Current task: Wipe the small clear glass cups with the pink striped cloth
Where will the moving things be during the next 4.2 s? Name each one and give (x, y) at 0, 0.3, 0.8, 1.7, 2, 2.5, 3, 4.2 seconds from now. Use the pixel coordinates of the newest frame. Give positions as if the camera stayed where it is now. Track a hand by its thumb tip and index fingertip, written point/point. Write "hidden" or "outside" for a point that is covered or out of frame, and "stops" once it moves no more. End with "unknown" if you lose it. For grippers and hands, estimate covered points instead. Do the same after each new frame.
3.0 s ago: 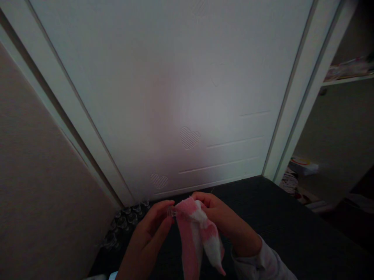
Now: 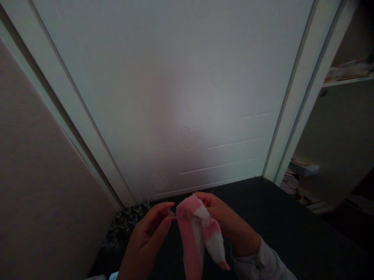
left hand: (169, 215)/(173, 207) (169, 217)/(172, 205) (168, 223)/(174, 216) (160, 213)/(162, 205) (161, 204)/(167, 211) (168, 206)/(168, 232) (169, 212)/(174, 218) (170, 221)/(172, 207)

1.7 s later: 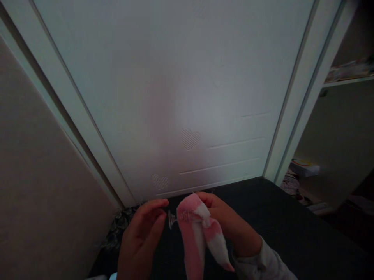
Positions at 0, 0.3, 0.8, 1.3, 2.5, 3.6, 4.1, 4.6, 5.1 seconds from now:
left hand: (161, 213)/(163, 206) (162, 204)/(167, 211) (169, 206)/(168, 232) (169, 212)/(175, 218) (171, 221)/(173, 207) (168, 223)/(171, 219) (167, 209)/(171, 209) (172, 215)/(174, 206) (173, 219)/(175, 206)

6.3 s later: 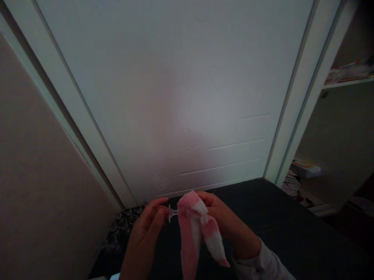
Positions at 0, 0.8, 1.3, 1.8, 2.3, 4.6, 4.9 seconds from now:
small clear stemmed glass: (181, 212) (182, 212) (182, 212) (181, 211) (182, 215) (198, 207) (197, 209)
pink and white striped cloth: (197, 223) (196, 222) (194, 221) (193, 221) (197, 229) hidden (212, 224)
left hand: (162, 206)/(167, 202) (170, 214)/(172, 207) (171, 220)/(172, 206) (171, 221)/(173, 210) (172, 221)/(175, 206) (194, 223)/(203, 222) (179, 221)/(183, 215)

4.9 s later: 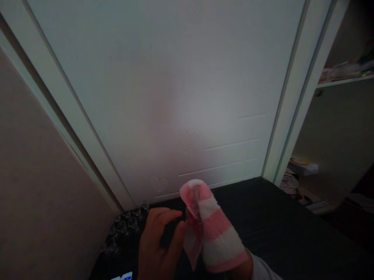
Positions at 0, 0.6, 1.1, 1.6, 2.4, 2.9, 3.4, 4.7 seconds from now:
small clear stemmed glass: (196, 210) (190, 215) (168, 212) (171, 207) (167, 208) (179, 216) (190, 203) (170, 213)
pink and white striped cloth: (212, 226) (204, 232) (182, 242) (185, 235) (177, 232) (184, 239) (188, 240) (178, 209)
left hand: (178, 223)/(182, 218) (183, 229)/(188, 222) (164, 218)/(166, 216) (168, 213)/(173, 217) (166, 212)/(170, 218) (177, 222)/(177, 221) (180, 222)/(180, 218) (185, 215)/(182, 202)
right hand: (180, 197)/(177, 189) (188, 196)/(185, 219) (175, 225)/(167, 217) (182, 213)/(177, 212) (179, 216)/(172, 217) (179, 231)/(188, 234) (183, 220)/(185, 219) (180, 222)/(168, 223)

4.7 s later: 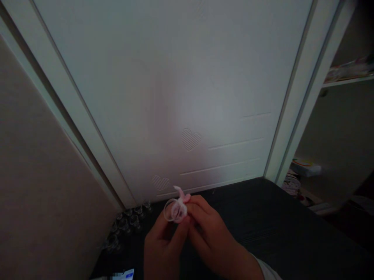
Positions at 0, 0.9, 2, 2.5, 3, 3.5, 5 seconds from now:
small clear stemmed glass: (174, 211) (173, 211) (204, 209) (207, 217) (194, 215) (160, 199) hidden
pink and white striped cloth: (181, 207) (179, 240) (191, 238) (186, 241) (190, 245) (186, 238) (190, 240)
left hand: (189, 213)/(185, 201) (183, 215)/(181, 216) (201, 224)/(196, 206) (205, 257)/(193, 229) (196, 227)/(200, 231) (168, 209)/(173, 209) (151, 204)/(157, 200)
right hand: (183, 221)/(171, 221) (194, 215)/(184, 199) (201, 219)/(194, 202) (212, 223)/(205, 206) (194, 216)/(187, 203) (181, 221)/(178, 210) (185, 221)/(177, 217)

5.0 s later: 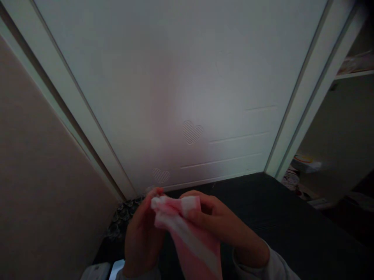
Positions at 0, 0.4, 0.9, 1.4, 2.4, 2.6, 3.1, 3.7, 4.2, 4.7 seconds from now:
small clear stemmed glass: hidden (156, 196) (135, 208) (168, 204) (172, 198) (172, 200) (173, 205) (166, 203) (172, 204) (178, 203)
pink and white striped cloth: (192, 232) (193, 226) (199, 199) (203, 196) (190, 214) (183, 227) (185, 229) (180, 228) (188, 235) (196, 234)
left hand: (152, 196)/(157, 192) (160, 196)/(165, 196) (131, 197)/(138, 197) (168, 195)/(163, 190) (179, 200)/(174, 192) (177, 201)/(173, 192) (179, 205)/(176, 195) (160, 193)/(160, 189) (175, 192)/(174, 208) (183, 198)/(179, 206)
right hand: (187, 213)/(178, 209) (197, 194)/(191, 197) (213, 176)/(209, 176) (208, 171)/(202, 176) (179, 204)/(180, 195) (173, 211)/(174, 201) (178, 206)/(183, 210) (175, 206)/(174, 200) (188, 202)/(187, 209) (195, 202)/(193, 206)

